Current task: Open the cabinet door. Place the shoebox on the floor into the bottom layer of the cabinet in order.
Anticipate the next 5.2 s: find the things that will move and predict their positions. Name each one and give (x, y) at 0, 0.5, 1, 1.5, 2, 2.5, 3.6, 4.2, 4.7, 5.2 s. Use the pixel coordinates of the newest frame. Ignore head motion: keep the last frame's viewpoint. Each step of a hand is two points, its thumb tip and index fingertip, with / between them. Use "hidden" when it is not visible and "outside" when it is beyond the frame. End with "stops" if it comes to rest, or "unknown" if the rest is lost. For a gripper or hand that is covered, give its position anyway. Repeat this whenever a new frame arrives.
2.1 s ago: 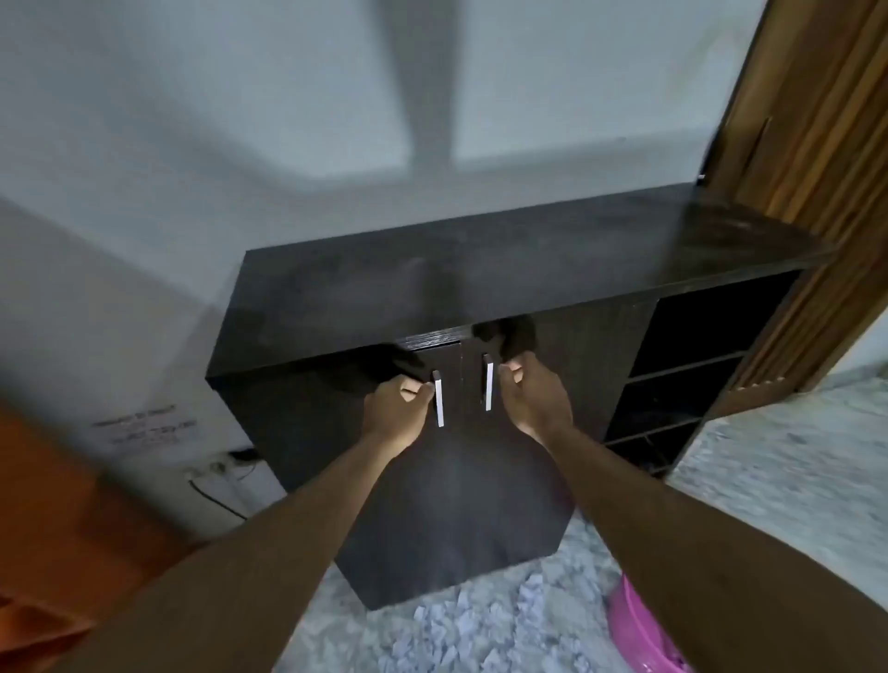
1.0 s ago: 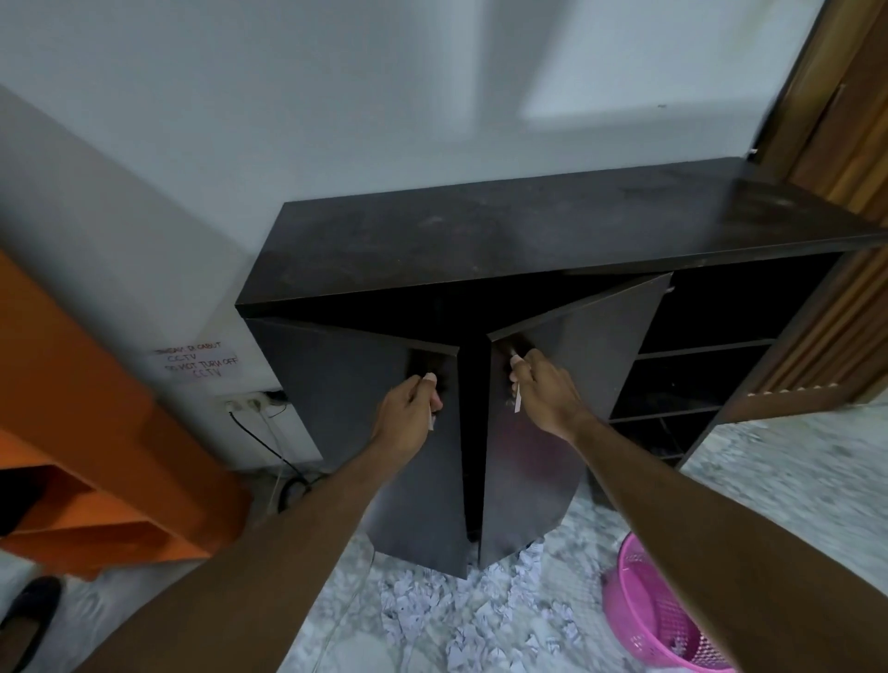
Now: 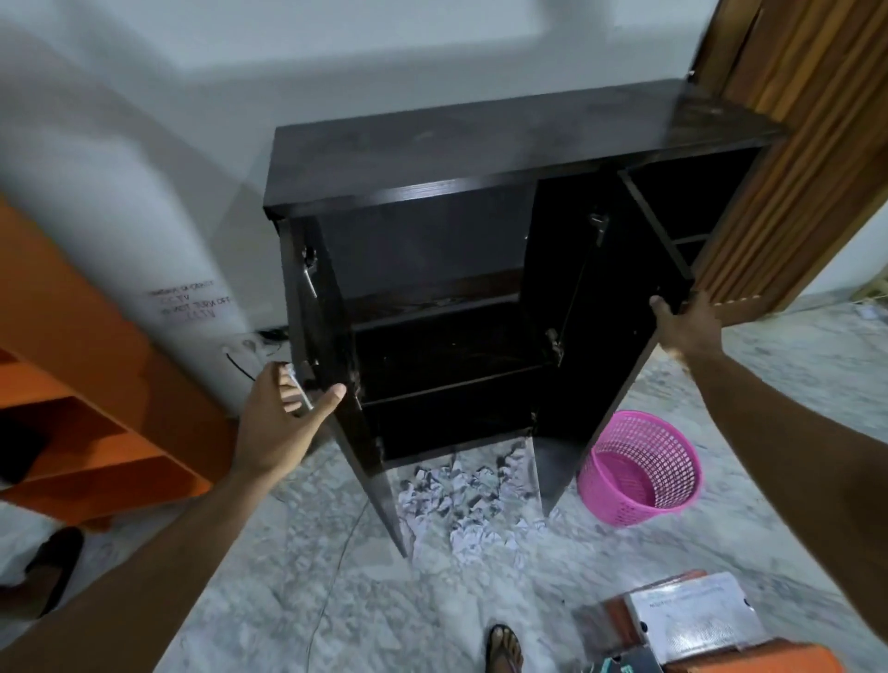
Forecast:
dark left-hinged cabinet door: (337, 382) (306, 381) (355, 485) stops
dark right-hinged cabinet door: (615, 333) (589, 400) (568, 452) stops
black Foamies shoebox: hidden outside outside outside outside outside (485, 523) (442, 455) (429, 454) (434, 480)
left hand: (339, 388)/(309, 390) (262, 384)/(239, 396) (365, 445)/(355, 455) (505, 426)/(498, 430) (564, 568)/(547, 561) (588, 666)/(592, 652) (482, 481)/(483, 477) (412, 437)/(408, 437) (400, 440)/(395, 442) (474, 474)/(468, 479)

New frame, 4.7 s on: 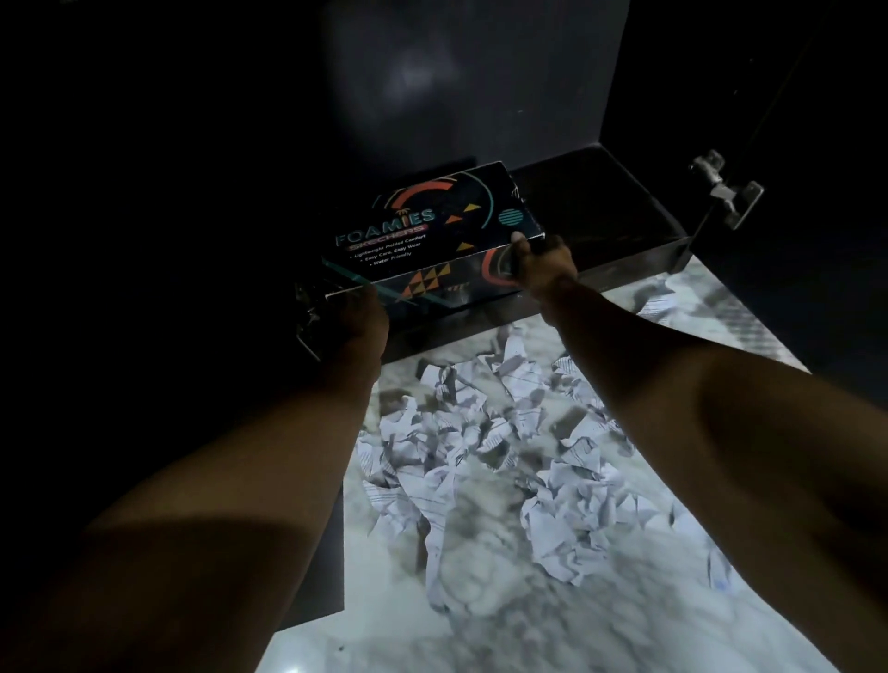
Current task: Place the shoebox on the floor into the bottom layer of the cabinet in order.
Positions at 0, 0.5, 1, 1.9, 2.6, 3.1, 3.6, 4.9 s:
black Foamies shoebox: (427, 243) (434, 139) stops
tan shoebox with diamond logo: hidden hidden hidden hidden (782, 254) (433, 154) (404, 188) hidden
left hand: (358, 284)/(353, 298) (579, 343)/(559, 360) outside outside (572, 229)/(541, 243) unknown
right hand: (511, 234)/(528, 248) (679, 324)/(678, 317) outside unknown

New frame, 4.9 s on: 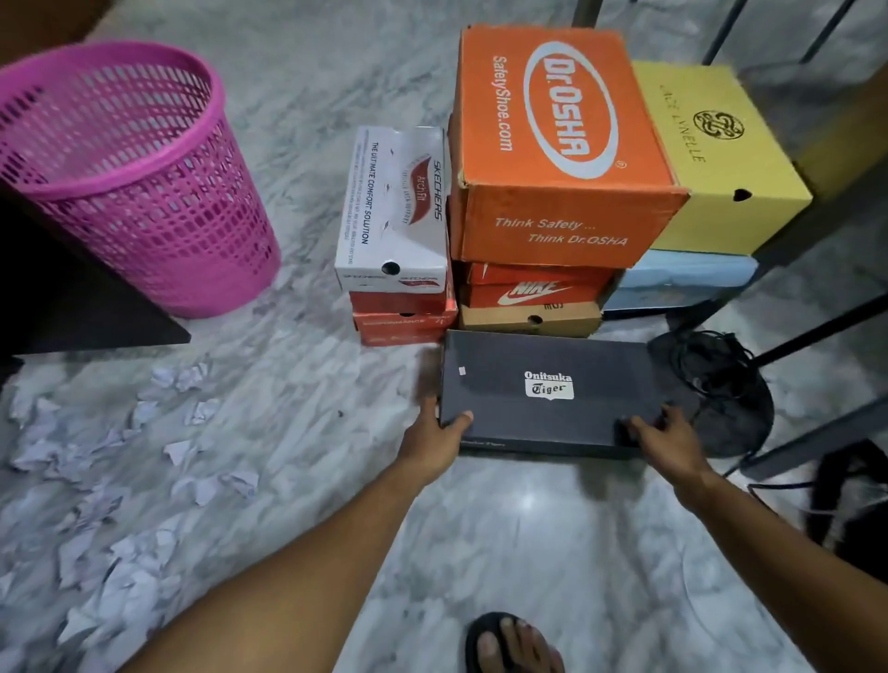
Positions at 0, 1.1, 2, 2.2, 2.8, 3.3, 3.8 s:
dark Onitsuka Tiger shoebox: (552, 393) outside outside outside stops
white and red Skechers shoebox: (395, 211) (395, 211) (395, 211) (395, 211) (395, 211) (382, 223) (301, 336)
left hand: (471, 410)/(448, 393) outside unknown
right hand: (622, 423)/(642, 422) outside outside outside (374, 253)/(389, 241) (411, 265)/(419, 279) (326, 293)/(363, 295)

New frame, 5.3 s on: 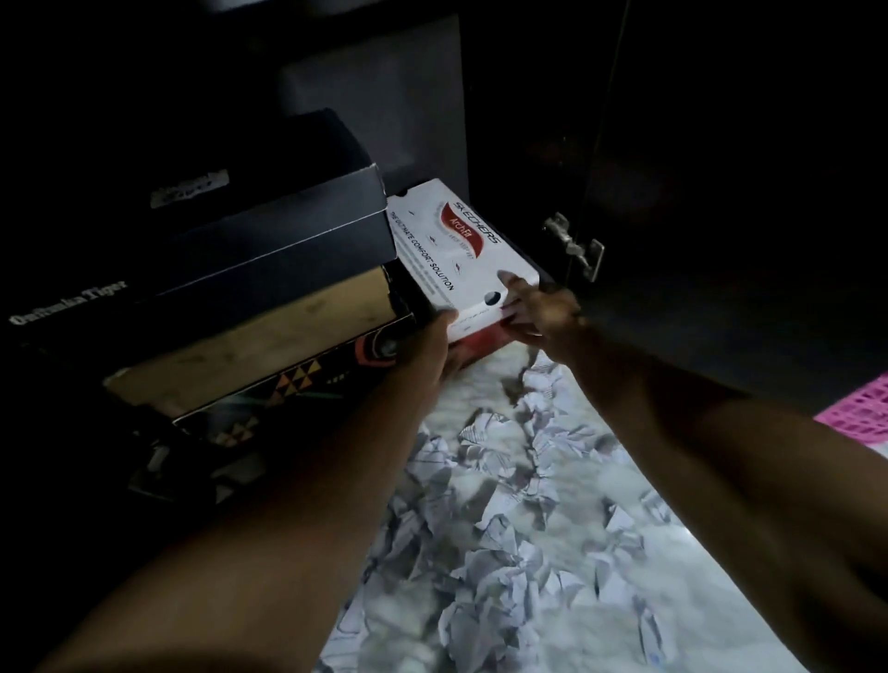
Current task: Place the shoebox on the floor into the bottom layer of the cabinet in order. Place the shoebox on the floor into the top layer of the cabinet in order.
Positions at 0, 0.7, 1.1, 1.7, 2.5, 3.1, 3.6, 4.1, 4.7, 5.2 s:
white and red Skechers shoebox: (458, 257) (479, 308) stops
red GoWalk 4 shoebox: outside outside outside outside outside (568, 304) (454, 204) (448, 193) stops
left hand: (457, 313)/(457, 326) (656, 450)/(660, 458) outside outside (812, 561)/(775, 543) (485, 256)/(493, 291) (447, 252)/(425, 289) (472, 308)/(471, 311) outside/(887, 545) unknown
right hand: (499, 275)/(501, 292) (754, 498)/(749, 482) outside outside outside (676, 418)/(661, 376) (516, 240)/(534, 282) (544, 239)/(547, 253) outside unknown

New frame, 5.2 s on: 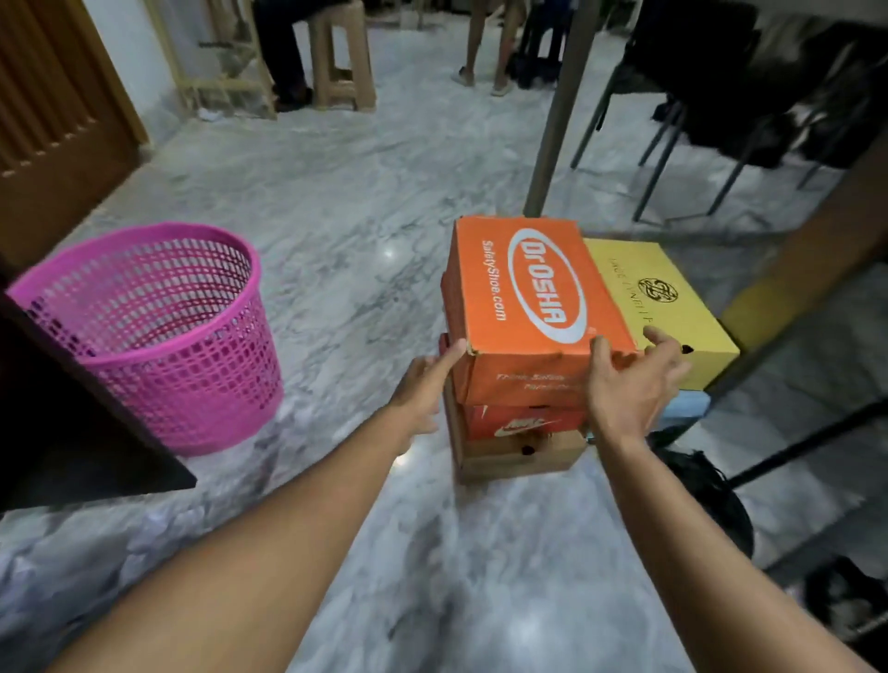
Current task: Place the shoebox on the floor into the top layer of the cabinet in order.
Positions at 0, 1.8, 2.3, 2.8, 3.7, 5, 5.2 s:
red Nike shoebox: (520, 420) (520, 420) (520, 420) (520, 420) (520, 420) (477, 376) (456, 404)

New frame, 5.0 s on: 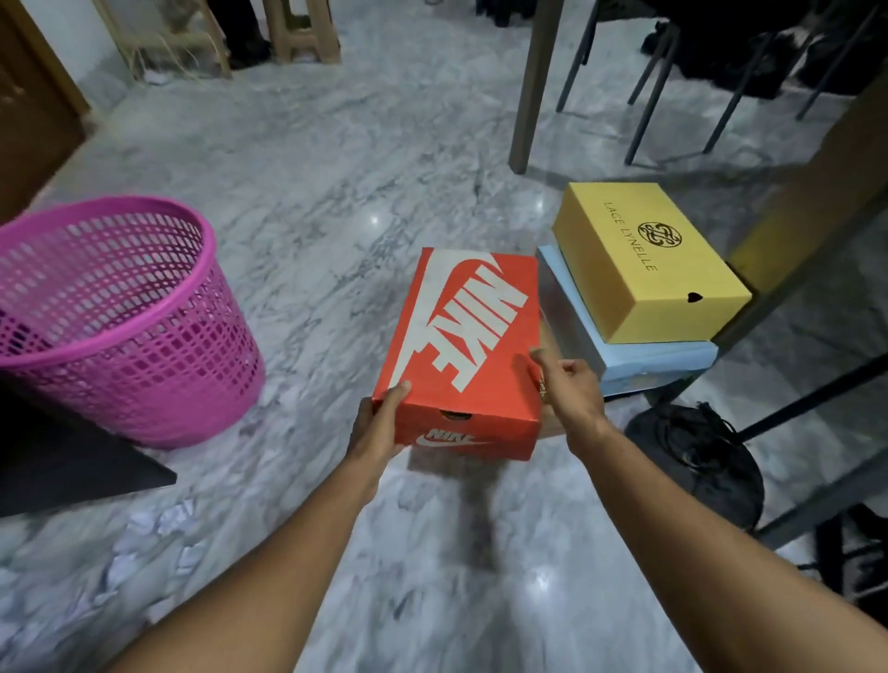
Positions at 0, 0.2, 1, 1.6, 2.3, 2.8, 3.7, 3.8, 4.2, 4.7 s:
red Nike shoebox: (465, 344) (435, 379) hidden hidden hidden hidden hidden hidden hidden hidden
brown and red Skechers Performance shoebox: (551, 389) (551, 389) (551, 389) (551, 389) (551, 389) (551, 389) (551, 389) (551, 389) (551, 389) (438, 422)
left hand: (407, 381)/(400, 384) (352, 418)/(356, 420) unknown
right hand: (530, 341)/(538, 372) (502, 330)/(508, 333) outside unknown

